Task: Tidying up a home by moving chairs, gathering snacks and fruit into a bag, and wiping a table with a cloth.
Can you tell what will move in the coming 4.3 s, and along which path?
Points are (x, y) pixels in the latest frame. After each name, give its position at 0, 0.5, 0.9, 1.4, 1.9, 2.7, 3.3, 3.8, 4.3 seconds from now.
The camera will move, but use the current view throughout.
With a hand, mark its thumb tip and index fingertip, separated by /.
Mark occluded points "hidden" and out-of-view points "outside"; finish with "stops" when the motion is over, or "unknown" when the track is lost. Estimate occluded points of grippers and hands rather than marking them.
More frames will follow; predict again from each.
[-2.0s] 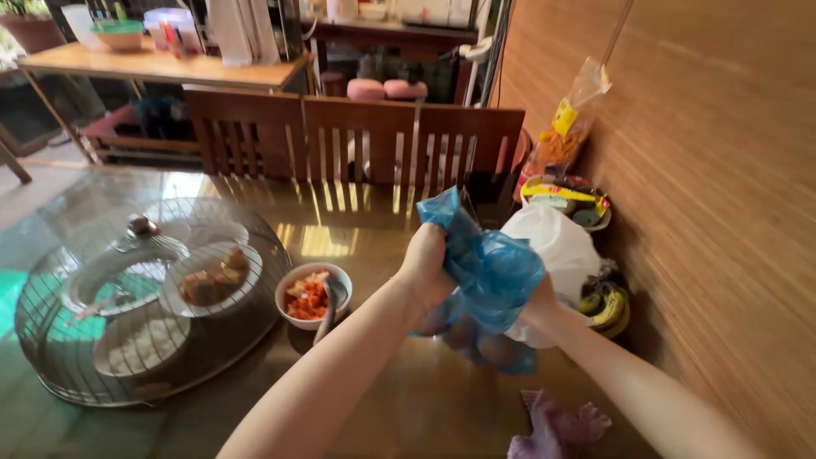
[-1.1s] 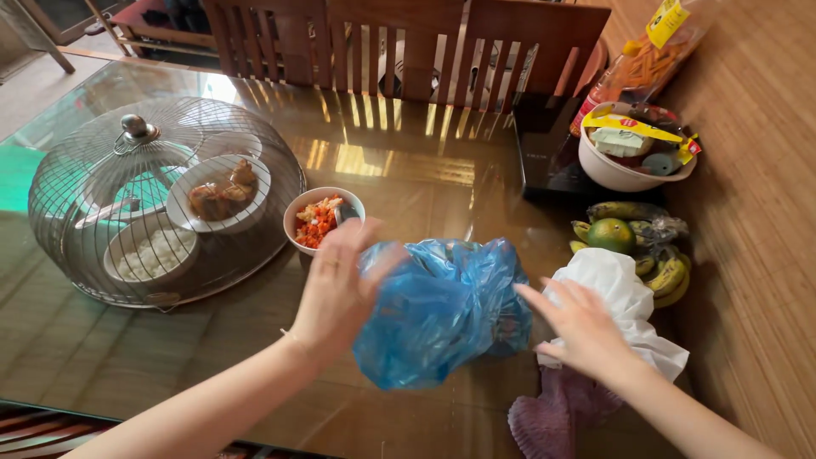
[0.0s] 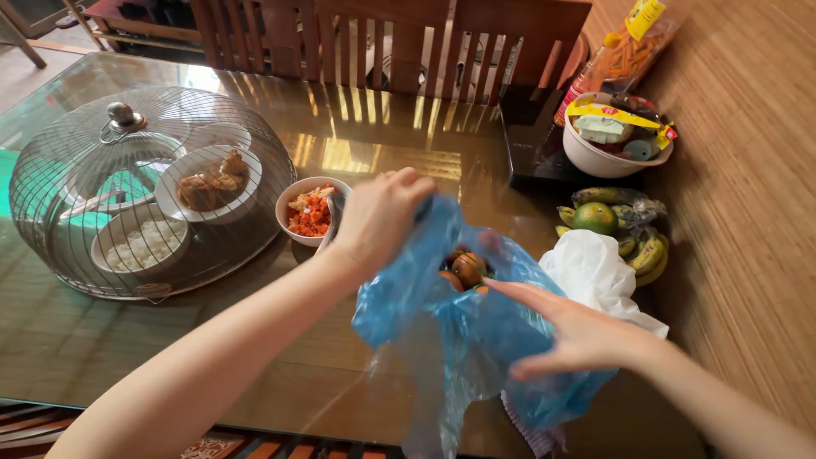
blue plastic bag of fruit: (472, 312) (506, 308) (532, 330) (532, 312) (511, 264) (506, 272) (483, 278) (494, 272) (457, 261)
left hand: (420, 202)/(425, 198) (376, 148)/(367, 139) (401, 175)/(420, 170) (319, 77)/(346, 131) (568, 21)/outside (563, 214)/(569, 101) (512, 142)/(517, 190) (561, 120)/(551, 128) (408, 137)/(409, 133)
right hand: (513, 377)/(487, 285) (571, 438)/(533, 369) outside (760, 368)/(755, 363) (706, 93)/(712, 67) (600, 94)/(569, 104) (566, 170)/(531, 177) (581, 170)/(558, 153) (548, 301)/(526, 282)

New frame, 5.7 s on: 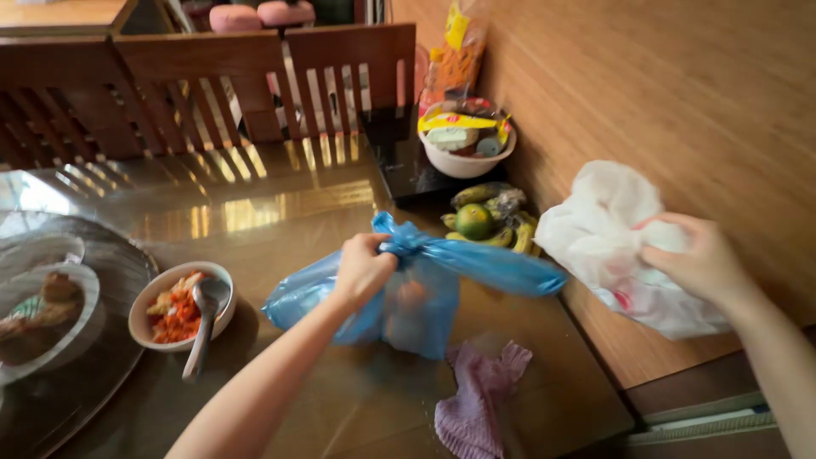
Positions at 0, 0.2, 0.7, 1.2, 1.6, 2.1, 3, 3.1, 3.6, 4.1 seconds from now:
blue plastic bag of fruit: (402, 291) (492, 289) (649, 357) (423, 238) (316, 247) (320, 237) stops
white plastic bag with red print: (627, 252) (705, 242) (775, 260) (544, 226) (446, 192) (378, 309) (381, 312) (371, 316) (344, 327) (318, 307)
purple cloth: (478, 395) (478, 395) (478, 395) (478, 395) (478, 395) (478, 377) (471, 315) (465, 301) (545, 328) (374, 342)
left hand: (386, 264)/(396, 262) (468, 243)/(483, 237) (605, 276)/(621, 278) (405, 179)/(422, 164) (361, 211)/(320, 182) (356, 329)/(350, 313) (357, 334)/(345, 318) (344, 344)/(331, 323) (318, 347)/(303, 278) (318, 279)/(301, 257)
right hand: (645, 254)/(636, 231) (727, 246)/(734, 223) (792, 295)/outside (540, 211)/(556, 177) (457, 206)/(475, 177) (438, 447)/(429, 381) (478, 381)/(451, 344) (472, 347)/(454, 321) (546, 320)/(568, 290) (373, 379)/(358, 354)

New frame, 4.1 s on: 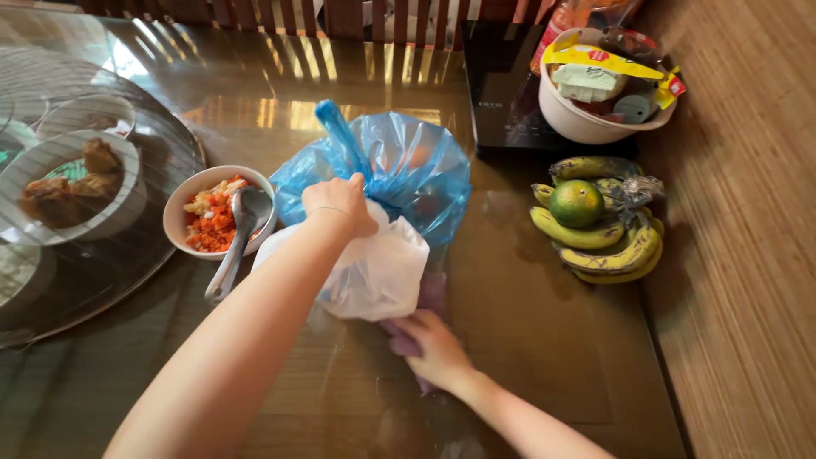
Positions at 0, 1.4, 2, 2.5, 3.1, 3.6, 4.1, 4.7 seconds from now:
blue plastic bag of fruit: (389, 172) (613, 310) (624, 349) stops
white plastic bag with red print: (363, 268) (340, 386) (309, 393) (314, 394) (270, 430) outside outside outside
purple cloth: (418, 325) (418, 402) (418, 402) (463, 299) (340, 272) outside (433, 330) outside
left hand: (369, 225)/(355, 193) (333, 343)/(344, 307) (297, 353)/(307, 321) (270, 363)/(284, 334) (224, 406)/(247, 368) outside outside outside
right hand: (403, 349)/(392, 318) (800, 243)/(804, 211) (736, 364)/(733, 282) (483, 327)/(482, 294) (367, 299)/(346, 281) (324, 456)/(285, 418) (448, 339)/(448, 310) (190, 402)/(179, 384)

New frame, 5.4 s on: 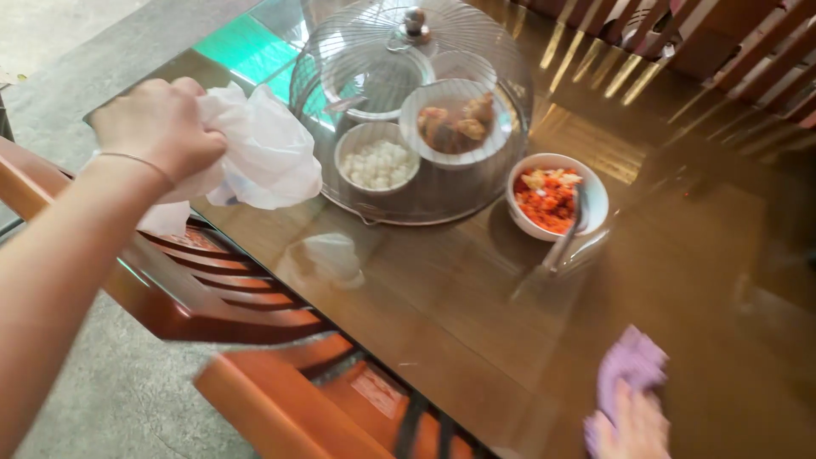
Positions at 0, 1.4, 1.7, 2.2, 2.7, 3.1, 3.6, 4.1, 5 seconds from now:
white plastic bag with red print: (249, 153) (230, 170) (379, 262) (434, 298) (410, 295) (410, 296) (404, 295) (410, 283) (396, 160)
purple cloth: (627, 380) (471, 348) (563, 351) (564, 330) (564, 330) (564, 330) (564, 330) (584, 308) (308, 265)
white bowl of chopped chili with spoon: (557, 196) (557, 196) (557, 196) (551, 197) (608, 221) (726, 312) outside outside hidden
left hand: (207, 133)/(196, 112) (199, 141)/(213, 116) (359, 219)/(384, 206) (422, 254)/(443, 243) (397, 260)/(416, 251) (387, 259)/(408, 254) (381, 257)/(399, 254) (388, 243)/(408, 233) (357, 129)/(365, 109)
right hand: (598, 420)/(619, 382) (490, 361)/(502, 335) (590, 299)/(587, 321) (581, 232)/(566, 238) (626, 272)/(615, 271) (730, 367)/(727, 366) outside (544, 309)/(601, 291) (302, 276)/(287, 260)

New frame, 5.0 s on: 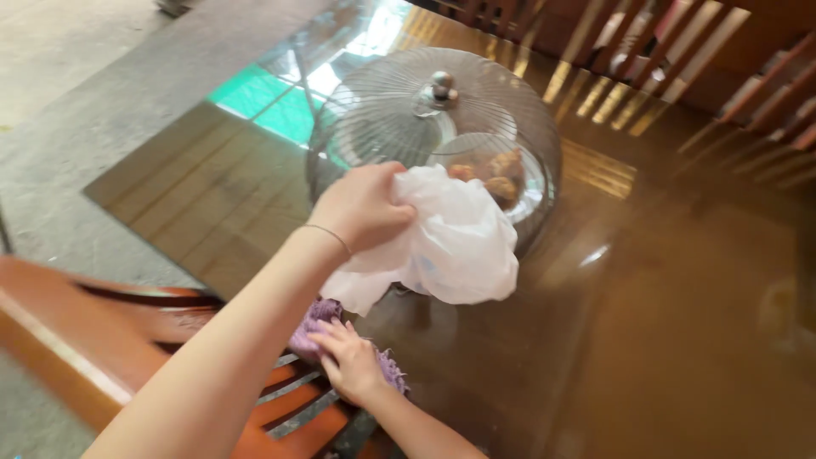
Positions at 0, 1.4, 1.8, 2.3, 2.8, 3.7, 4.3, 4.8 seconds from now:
white plastic bag with red print: (440, 236) (5, 176) (17, 160) (85, 120) (118, 82) outside outside outside
purple cloth: (338, 342) (226, 195) (70, 150) (323, 208) (245, 106) (243, 157) hidden hidden
left hand: (398, 208)/(400, 181) outside outside (43, 126)/(55, 122) (82, 80)/(94, 83) outside outside outside
right hand: (331, 354)/(314, 337) (209, 220)/(222, 193) (71, 147)/(83, 124) (314, 227)/(335, 208) (243, 123)/(249, 108) (248, 142)/(268, 134) outside outside

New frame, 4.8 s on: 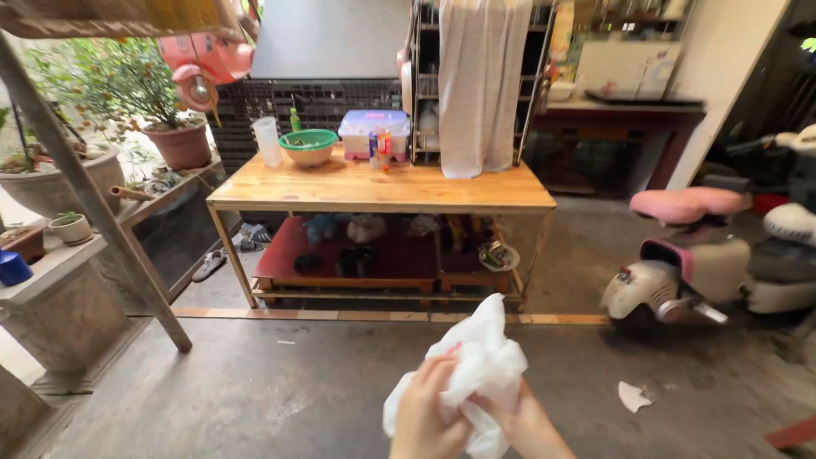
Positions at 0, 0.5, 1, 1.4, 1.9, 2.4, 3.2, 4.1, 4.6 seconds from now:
white plastic bag with red print: (472, 372) (502, 278) (507, 204) (541, 198) (575, 186) (629, 195) (632, 263) (606, 333) (589, 341)
white face mask: (634, 397) (634, 397) (634, 397) (634, 397) (634, 397) (634, 397) hidden (626, 432) (639, 407)
left hand: (461, 417)/(459, 367) (472, 279)/(462, 263) (481, 196)/(479, 188) (519, 179)/(520, 173) (568, 178)/(570, 173) (597, 170)/(596, 166) (604, 242)/(617, 245) (586, 322)/(592, 327) (575, 340)/(573, 328)
right hand: (476, 400)/(483, 362) (525, 292)/(536, 293) (534, 214)/(538, 209) (565, 213)/(568, 212) (575, 197)/(588, 200) (678, 230)/(686, 229) (672, 286)/(668, 283) (633, 435)/(640, 444) (638, 409)/(636, 410)

